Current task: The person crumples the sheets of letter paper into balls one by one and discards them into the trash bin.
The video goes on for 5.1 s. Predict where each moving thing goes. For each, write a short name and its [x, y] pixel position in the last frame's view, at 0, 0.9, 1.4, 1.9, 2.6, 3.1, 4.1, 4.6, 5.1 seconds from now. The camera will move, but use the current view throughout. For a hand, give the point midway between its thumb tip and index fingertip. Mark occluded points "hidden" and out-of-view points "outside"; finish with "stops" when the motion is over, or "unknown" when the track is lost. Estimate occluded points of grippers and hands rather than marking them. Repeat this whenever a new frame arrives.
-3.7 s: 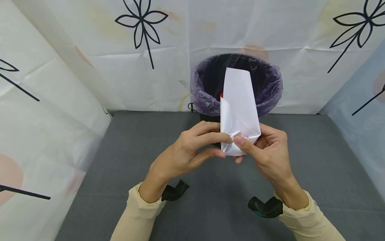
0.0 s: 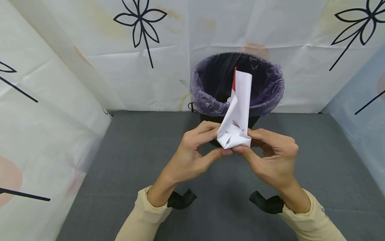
white letter paper with red print: [237, 115] [238, 121] [229, 108] [229, 113] [228, 116] [229, 120] [224, 120] [230, 120] [229, 123]
left hand: [231, 142] [225, 138] [222, 128] [223, 132] [221, 129] [221, 126] [218, 128] [224, 134] [223, 134]
right hand: [238, 140] [236, 143] [234, 137] [230, 136] [227, 134] [227, 137] [228, 141] [235, 139] [235, 134]

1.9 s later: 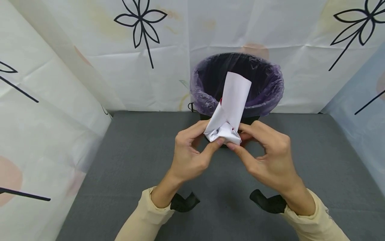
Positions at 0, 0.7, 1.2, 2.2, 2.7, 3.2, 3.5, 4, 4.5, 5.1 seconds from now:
white letter paper with red print: [229, 112] [228, 116] [229, 120] [224, 120] [230, 120] [229, 122] [229, 129] [226, 129] [229, 134] [227, 133]

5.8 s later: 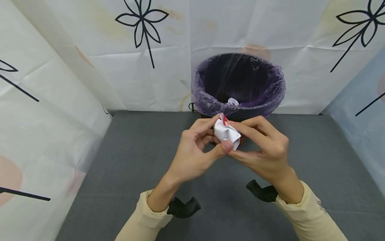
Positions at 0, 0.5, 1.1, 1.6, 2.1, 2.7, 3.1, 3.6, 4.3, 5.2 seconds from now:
white letter paper with red print: [227, 133] [227, 135] [231, 132] [228, 139] [231, 145] [237, 143] [230, 136] [236, 138] [236, 144] [237, 147]
left hand: [225, 127] [228, 133] [229, 130] [228, 136] [233, 139] [239, 146] [232, 141] [232, 140] [228, 149] [230, 148]
right hand: [228, 135] [229, 134] [234, 140] [241, 140] [231, 139] [241, 134] [233, 139] [236, 139] [235, 148] [237, 146]

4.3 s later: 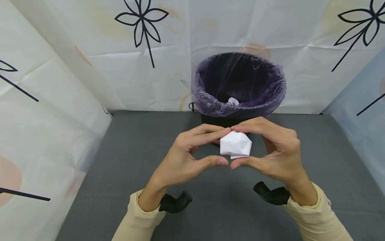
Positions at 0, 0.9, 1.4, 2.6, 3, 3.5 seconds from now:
white letter paper with red print: [235, 144] [237, 147] [234, 138] [233, 136] [233, 130] [236, 91]
left hand: [228, 149] [230, 148] [228, 141] [226, 139] [224, 134] [227, 97]
right hand: [235, 148] [236, 146] [238, 139] [235, 137] [234, 133] [238, 98]

